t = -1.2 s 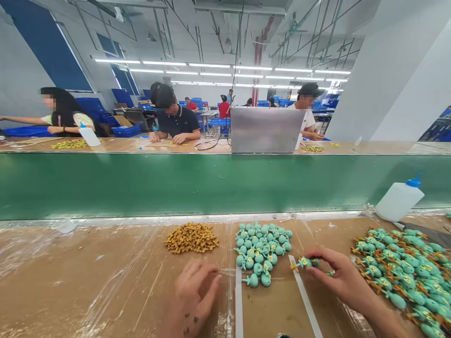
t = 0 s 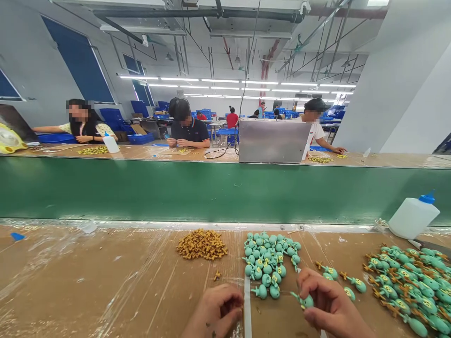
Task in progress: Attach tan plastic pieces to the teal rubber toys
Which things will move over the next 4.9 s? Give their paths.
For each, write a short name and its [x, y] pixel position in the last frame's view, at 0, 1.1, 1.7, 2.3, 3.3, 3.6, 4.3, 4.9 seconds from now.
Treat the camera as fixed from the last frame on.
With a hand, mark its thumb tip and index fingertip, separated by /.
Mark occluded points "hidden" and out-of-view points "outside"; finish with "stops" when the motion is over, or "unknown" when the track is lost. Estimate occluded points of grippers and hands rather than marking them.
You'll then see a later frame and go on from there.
teal rubber toy: [304, 301] outside outside outside [282, 325] [279, 325] [280, 331] [303, 280]
tan plastic piece: [223, 283] [256, 318] [256, 320] [256, 319] [268, 334] [267, 331] [268, 336] [293, 282]
left hand: [235, 312]/[241, 312] [259, 326]/[257, 308] [261, 330]/[258, 311] [259, 331]/[258, 314] outside/[263, 335] [268, 327]/[262, 332] [265, 329]/[262, 334] [248, 298]/[250, 296]
right hand: [307, 315]/[302, 301] outside/[296, 333] outside/[296, 329] outside/[298, 332] outside/[284, 324] outside/[282, 326] outside/[280, 328] [303, 289]/[299, 283]

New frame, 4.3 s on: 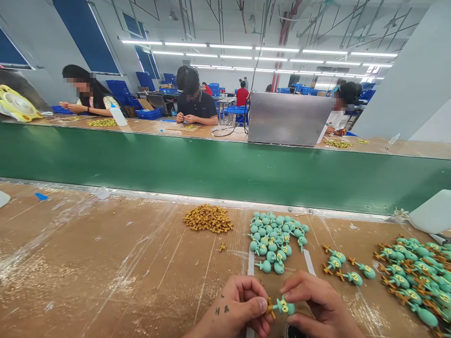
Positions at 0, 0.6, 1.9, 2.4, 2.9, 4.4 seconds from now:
teal rubber toy: [285, 307] [311, 261] [322, 256] [322, 256] [322, 256] hidden
tan plastic piece: [271, 307] [298, 261] hidden [315, 263] [315, 263] hidden
teal rubber toy: hidden hidden [304, 291] [302, 328] [288, 291] [314, 259]
tan plastic piece: hidden hidden [252, 277] [256, 278] [263, 293] [303, 262]
left hand: [267, 300]/[263, 302] [251, 271]/[253, 268] [253, 284]/[251, 274] [257, 285]/[254, 280] [262, 299]/[260, 291] [206, 234]/[209, 224]
right hand: [293, 320]/[284, 303] [308, 269]/[304, 262] [308, 300]/[301, 285] outside/[300, 335] [295, 299]/[294, 293] [318, 259]/[305, 252]

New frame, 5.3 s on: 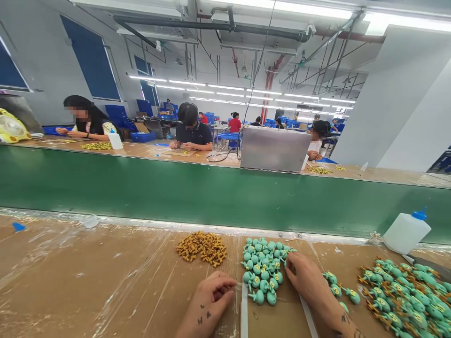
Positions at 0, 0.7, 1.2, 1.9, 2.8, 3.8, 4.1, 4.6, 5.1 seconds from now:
teal rubber toy: [290, 262] [299, 334] outside [279, 328] [273, 322] [315, 294] stops
tan plastic piece: hidden [246, 307] [251, 311] [261, 332] [259, 320] hidden hidden hidden [311, 305]
teal rubber toy: hidden hidden hidden hidden hidden [280, 278] [300, 291] outside outside
tan plastic piece: hidden hidden hidden hidden hidden hidden [213, 264] [252, 312] [257, 321]
left hand: [234, 293]/[240, 294] [248, 316]/[245, 303] [254, 306]/[250, 312] outside/[255, 331] [260, 327]/[253, 323] [206, 271]/[212, 270] [211, 269]/[217, 266] [253, 321]/[251, 312] [257, 327]/[255, 314]
right hand: [292, 269]/[289, 272] outside/[300, 331] outside outside/[282, 329] [276, 337]/[275, 329] [287, 285]/[275, 282] [303, 294]/[296, 289] outside outside

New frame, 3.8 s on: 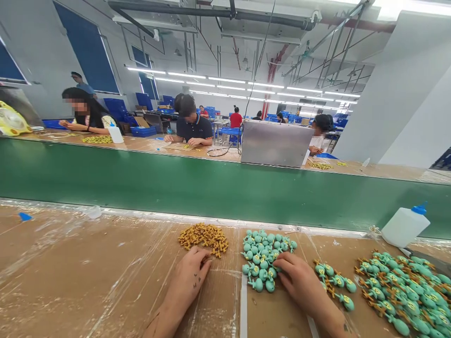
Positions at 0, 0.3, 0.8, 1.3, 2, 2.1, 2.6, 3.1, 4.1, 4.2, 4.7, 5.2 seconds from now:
teal rubber toy: [278, 267] [297, 279] outside outside [275, 311] [274, 311] [270, 315] [301, 275] hidden hidden [304, 278] [304, 278]
tan plastic piece: hidden [213, 253] [250, 298] [254, 305] [259, 313] [258, 315] [259, 317] [293, 277] hidden hidden [297, 284] [297, 284]
teal rubber toy: hidden hidden hidden hidden hidden hidden hidden hidden [291, 268] [303, 280] [299, 334] hidden
tan plastic piece: hidden hidden hidden hidden hidden hidden hidden hidden [237, 289] [240, 295] [246, 299] [247, 307]
left hand: [206, 259]/[212, 259] [211, 257]/[217, 255] [251, 305]/[249, 298] [254, 310]/[253, 299] [261, 303]/[256, 313] [261, 302]/[256, 313] [260, 307]/[254, 317] [212, 261]/[218, 253] [238, 296]/[240, 287] [242, 306]/[244, 288] [250, 310]/[246, 298] [247, 310]/[245, 305]
right hand: [284, 273]/[273, 270] [300, 282]/[293, 277] outside outside [279, 320]/[276, 310] [279, 321]/[276, 313] [275, 325]/[273, 316] [306, 279]/[300, 273] [287, 270]/[285, 267] [294, 277]/[298, 285] outside/[299, 328] outside

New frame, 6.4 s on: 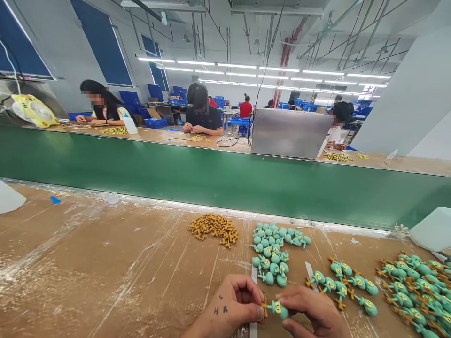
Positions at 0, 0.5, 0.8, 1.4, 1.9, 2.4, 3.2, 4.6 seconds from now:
teal rubber toy: [279, 309] [308, 273] [315, 280] hidden hidden [322, 276] stops
tan plastic piece: [266, 307] [296, 273] [306, 284] hidden hidden hidden [313, 281] hidden
teal rubber toy: hidden hidden hidden [290, 259] [326, 261] [314, 325] outside [284, 312]
tan plastic piece: hidden hidden hidden hidden hidden hidden [256, 284] [271, 311]
left hand: [267, 318]/[257, 306] [231, 258]/[237, 249] [220, 256]/[233, 247] [227, 256]/[234, 262] [247, 275]/[253, 283] [248, 281]/[254, 283] [256, 289]/[257, 284] [270, 306]/[263, 310]
right hand: [287, 326]/[281, 308] [311, 278]/[306, 269] [323, 285]/[312, 278] [293, 259]/[285, 260] [328, 258]/[320, 253] [319, 335]/[309, 320] outside [292, 325]/[284, 314]

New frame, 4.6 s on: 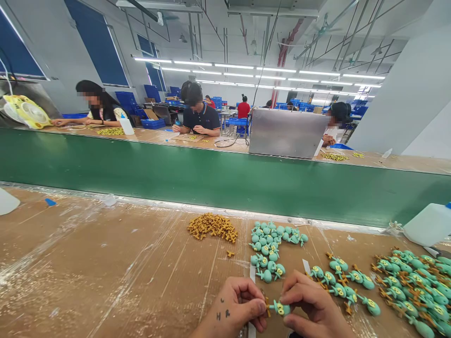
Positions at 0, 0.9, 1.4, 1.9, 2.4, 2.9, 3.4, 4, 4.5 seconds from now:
teal rubber toy: [280, 308] [331, 258] hidden hidden hidden hidden hidden hidden hidden
teal rubber toy: hidden hidden hidden [328, 328] [297, 303] [303, 326] [303, 333] [283, 305] [278, 301]
tan plastic piece: hidden hidden hidden hidden [251, 285] [255, 288] [257, 289] [266, 303] [266, 302]
left hand: [267, 303]/[261, 308] [229, 257]/[239, 260] [235, 265]/[241, 272] [242, 275]/[246, 276] [252, 291]/[249, 281] [256, 294]/[252, 281] [262, 299]/[257, 284] [265, 310]/[261, 297] [266, 309]/[260, 299]
right hand: [288, 320]/[281, 310] [324, 253]/[318, 248] unknown

